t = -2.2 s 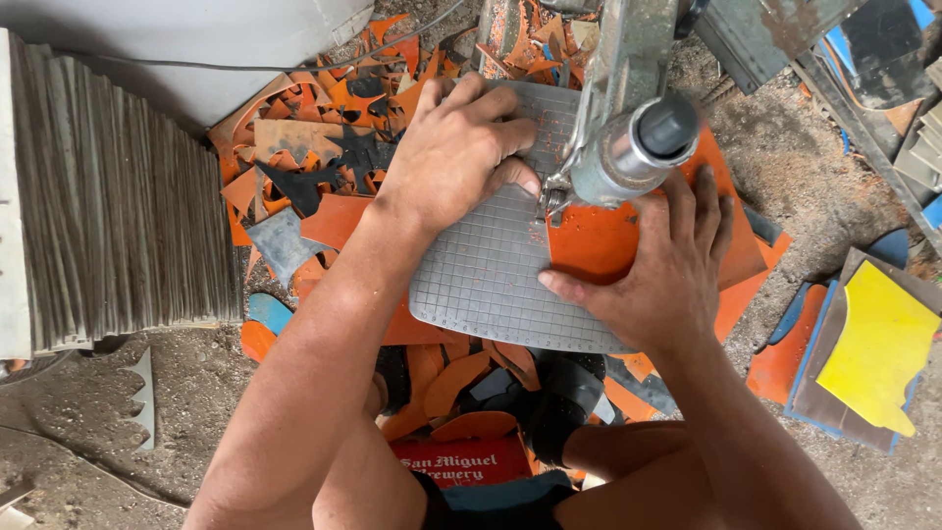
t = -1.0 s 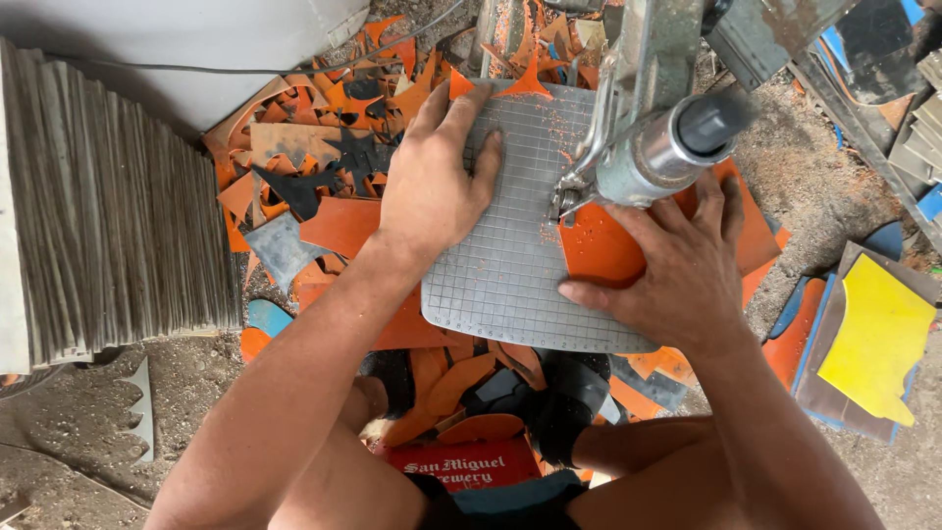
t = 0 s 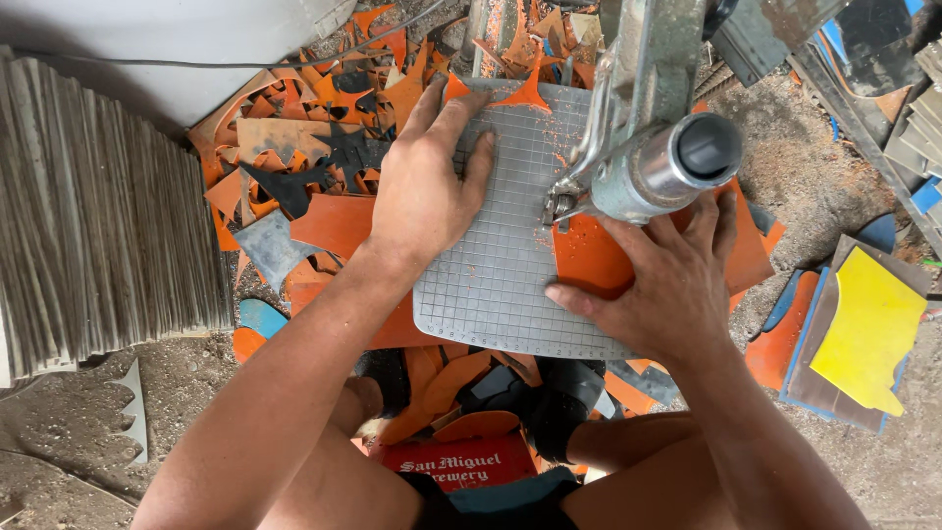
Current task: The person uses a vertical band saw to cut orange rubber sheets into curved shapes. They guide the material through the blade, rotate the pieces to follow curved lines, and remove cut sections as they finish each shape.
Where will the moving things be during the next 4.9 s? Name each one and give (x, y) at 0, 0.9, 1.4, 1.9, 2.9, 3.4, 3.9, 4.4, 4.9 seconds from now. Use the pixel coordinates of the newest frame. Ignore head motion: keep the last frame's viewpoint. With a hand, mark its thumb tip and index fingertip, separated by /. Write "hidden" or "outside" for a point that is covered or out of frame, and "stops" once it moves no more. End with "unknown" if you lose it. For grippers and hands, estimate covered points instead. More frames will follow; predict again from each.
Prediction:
orange rubber sheet being shaped: (652, 236) (651, 239) (651, 240) (538, 346) (533, 314) (534, 305) (537, 296) (539, 284) (544, 269)
small triangular orange scrap: (456, 87) (458, 87) (444, 73) hidden hidden hidden hidden hidden hidden
left hand: (487, 139)/(479, 87) (488, 137)/(484, 89) (484, 139)/(461, 69) (551, 485)/(533, 321) (571, 442)/(553, 340) (570, 427)/(553, 332) (572, 417)/(554, 324) (555, 382)/(553, 309) (575, 385)/(557, 294)
right hand: (549, 304)/(591, 212) (544, 289)/(593, 212) (534, 282)/(603, 192) (567, 369)/(567, 305) (579, 337)/(583, 272) (582, 324)/(582, 262) (584, 313)/(582, 252) (583, 300)/(582, 242) (588, 285)/(587, 223)

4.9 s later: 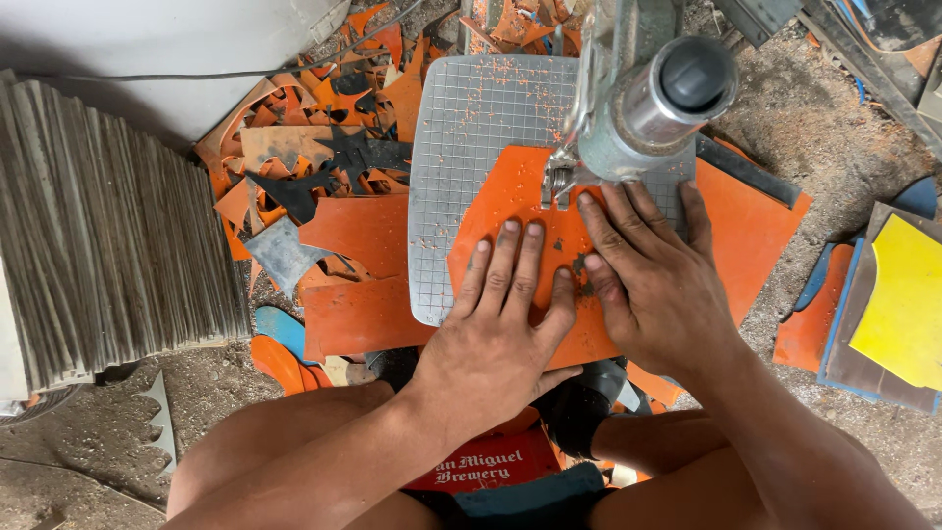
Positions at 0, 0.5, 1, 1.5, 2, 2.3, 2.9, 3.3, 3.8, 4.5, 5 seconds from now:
orange rubber sheet being shaped: (545, 250) (547, 234) (551, 220) (551, 218) (549, 211) (550, 201) (548, 181) (548, 165) (555, 153) (560, 134) (550, 143)
left hand: (585, 371)/(561, 275) (593, 359)/(563, 255) (588, 349)/(559, 239) (553, 341)/(509, 249) (546, 320)/(507, 243) (533, 308)/(505, 229) (528, 280)/(507, 202) (526, 267)/(514, 185) (519, 240)/(524, 170) (522, 211)/(527, 138) (526, 253)/(499, 189)
right hand: (592, 264)/(588, 198) (598, 244)/(591, 183) (598, 229)/(596, 183) (579, 304)/(604, 194) (579, 332)/(605, 230) (565, 326)/(600, 228) (558, 304)/(600, 211) (555, 288)/(603, 196) (546, 263)/(596, 187) (538, 239)/(591, 179) (604, 280)/(589, 175)

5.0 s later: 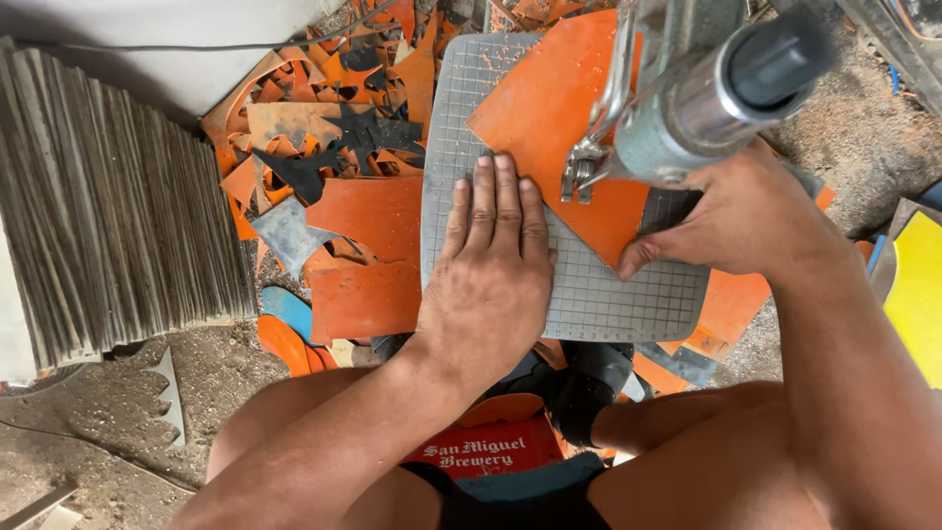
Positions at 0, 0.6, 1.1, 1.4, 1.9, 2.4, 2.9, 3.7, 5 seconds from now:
orange rubber sheet being shaped: (574, 132) (581, 122) (607, 126) (640, 130) (654, 144) (669, 179) (663, 202) (666, 193) (540, 102)
left hand: (543, 247)/(518, 180) (542, 216)/(527, 151) (541, 190)/(547, 126) (547, 189)/(557, 115) (527, 227)/(525, 154) (568, 233)/(551, 215) (546, 213)/(541, 189) (553, 183)/(545, 145) (479, 235)/(473, 180)
right hand: (624, 277)/(614, 167) (610, 260)/(616, 161) (589, 261)/(615, 161) (576, 256)/(631, 161) (571, 236)/(652, 173) (631, 237)/(673, 133) (605, 264)/(678, 179) (595, 234)/(698, 159) (638, 297)/(669, 251)

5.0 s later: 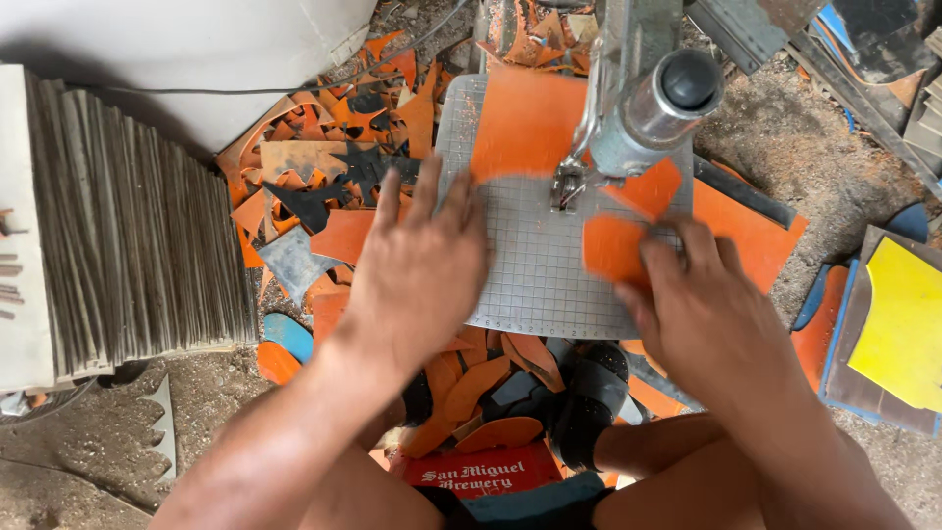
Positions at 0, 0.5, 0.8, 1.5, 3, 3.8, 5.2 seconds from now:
orange rubber sheet being shaped: (530, 125) (475, 167) (513, 200) (525, 175) (534, 134) (502, 143) (486, 143)
left hand: (479, 240)/(473, 193) (496, 278)/(489, 204) (544, 309)/(530, 255) (535, 276)/(537, 219) (537, 234)/(543, 178) (508, 235)/(519, 181) (526, 249)/(526, 180)
right hand: (623, 297)/(648, 255) (571, 295)/(571, 254) (615, 321)/(603, 295) (610, 297)/(592, 276) (596, 243)/(594, 227) (616, 203)/(619, 187) (660, 141)/(666, 130)

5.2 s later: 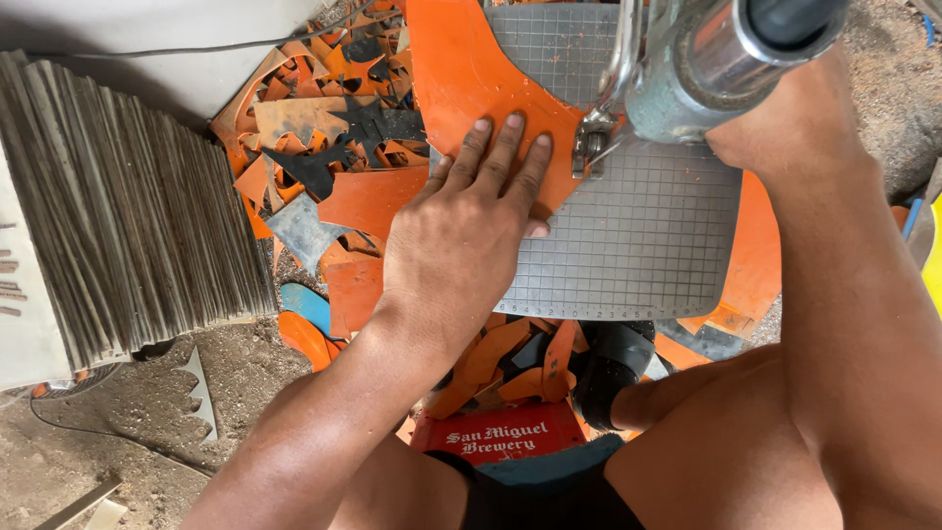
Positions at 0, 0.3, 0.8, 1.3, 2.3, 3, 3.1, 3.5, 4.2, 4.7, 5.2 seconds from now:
orange rubber sheet being shaped: (493, 96) (491, 91) (484, 238) (535, 287) (566, 258) (562, 245) (561, 244) (566, 231) (570, 206) (569, 189) (578, 173)
left hand: (544, 221)/(541, 140) (544, 212)/(542, 131) (557, 309)/(529, 243) (544, 378)/(543, 267) (583, 342)/(554, 251) (563, 315)/(546, 224) (564, 314)/(547, 223) (571, 303)/(551, 210) (573, 277)/(551, 183) (575, 261)/(546, 158) (590, 241)/(549, 137)
right hand: (704, 79)/(711, 64) (705, 66)/(707, 61) (630, 186)/(655, 185) (592, 352)/(610, 261) (643, 279)/(632, 228) (622, 254)/(627, 210) (626, 254)/(628, 208) (627, 243)/(631, 197) (627, 221)/(642, 174) (627, 204)/(632, 155) (613, 180)/(631, 139)

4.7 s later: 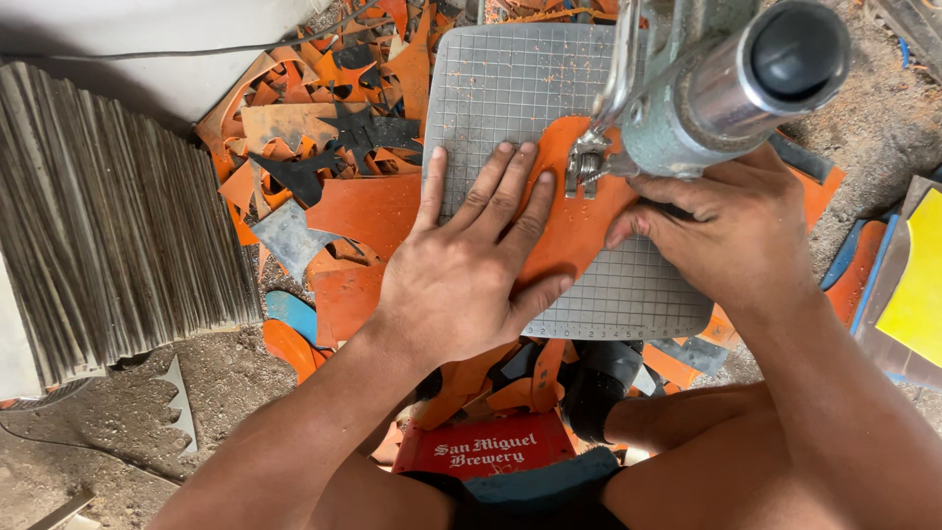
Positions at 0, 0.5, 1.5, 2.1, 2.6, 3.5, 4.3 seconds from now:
orange rubber sheet being shaped: (564, 209) (573, 194) (569, 172) (555, 192) (555, 173) (557, 142) (547, 119)
left hand: (569, 282)/(540, 179) (584, 262)/(544, 157) (614, 224)/(539, 137) (524, 328)/(523, 213) (535, 310)/(525, 195) (547, 274)/(532, 161) (566, 256)/(531, 149)
right hand: (620, 225)/(626, 177) (607, 201)/(626, 162) (630, 135)/(665, 101) (611, 224)/(620, 171) (625, 195)/(626, 178) (614, 156)/(622, 124) (676, 114)/(683, 94)

